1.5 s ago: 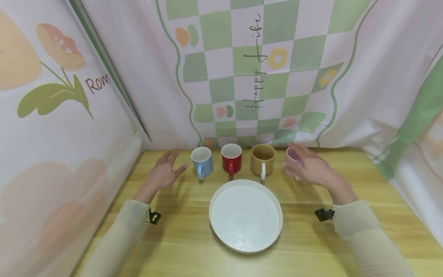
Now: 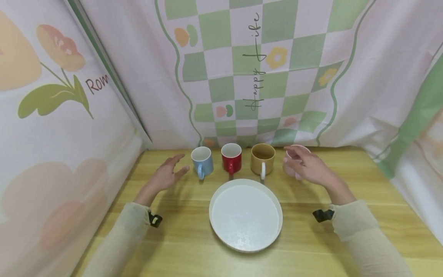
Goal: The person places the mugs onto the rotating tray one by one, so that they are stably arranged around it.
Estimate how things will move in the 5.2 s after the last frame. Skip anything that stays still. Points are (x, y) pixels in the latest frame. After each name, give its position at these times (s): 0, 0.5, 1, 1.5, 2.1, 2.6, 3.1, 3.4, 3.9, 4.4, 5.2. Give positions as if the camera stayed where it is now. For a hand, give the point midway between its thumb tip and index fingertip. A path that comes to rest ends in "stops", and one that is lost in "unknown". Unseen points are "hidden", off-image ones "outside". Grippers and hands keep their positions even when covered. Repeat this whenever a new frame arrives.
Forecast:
left hand: (196, 160) (198, 162) (201, 167) (203, 172) (206, 176) (208, 180) (211, 182) (212, 185) (213, 188) (217, 192) (221, 195)
right hand: (295, 154) (294, 155) (293, 155) (291, 157) (289, 159) (286, 160) (284, 161) (283, 162) (280, 165) (277, 167) (274, 169)

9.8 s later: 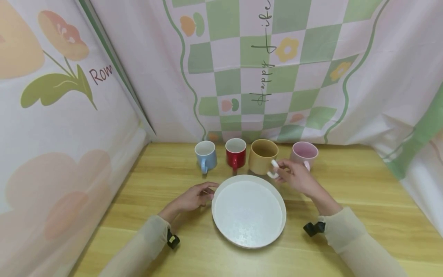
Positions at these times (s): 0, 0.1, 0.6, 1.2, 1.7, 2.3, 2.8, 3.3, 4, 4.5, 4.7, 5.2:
yellow mug with white handle: (263, 157) (262, 157) (257, 160) (248, 167) (240, 177) (234, 185) (232, 187) (232, 188) (230, 190) stops
right hand: (284, 169) (283, 169) (280, 174) (273, 181) (267, 188) (261, 193) (261, 196) (259, 192) (258, 183) (257, 181) (260, 179) (265, 173)

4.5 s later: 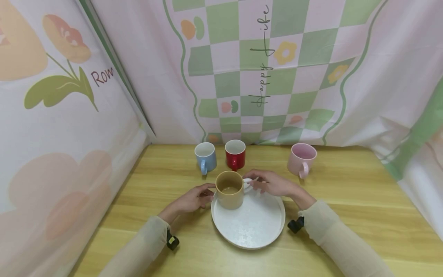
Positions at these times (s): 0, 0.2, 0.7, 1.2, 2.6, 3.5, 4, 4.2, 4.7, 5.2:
right hand: (256, 182) (259, 180) (264, 174) (275, 168) (297, 163) (310, 162) (316, 162) (319, 162) (318, 166) (313, 171)

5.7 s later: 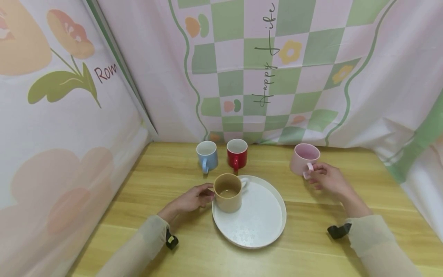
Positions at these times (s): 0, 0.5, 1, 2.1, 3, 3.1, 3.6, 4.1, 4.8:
pink mug: (305, 159) (305, 159) (304, 159) (292, 159) (279, 166) (278, 168) (270, 176) (264, 182) (259, 188)
right hand: (317, 170) (317, 171) (319, 171) (312, 172) (303, 181) (303, 183) (297, 190) (293, 196) (288, 200)

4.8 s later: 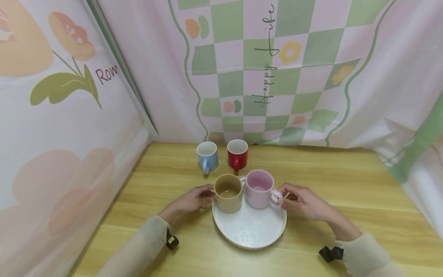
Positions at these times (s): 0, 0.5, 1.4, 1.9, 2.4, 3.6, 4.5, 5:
left hand: (226, 195) (226, 195) (226, 195) (226, 195) (224, 194) (212, 174) (210, 166) (214, 165)
right hand: (288, 201) (285, 200) (284, 190) (283, 188) (284, 187) (288, 195) (288, 197) (289, 199)

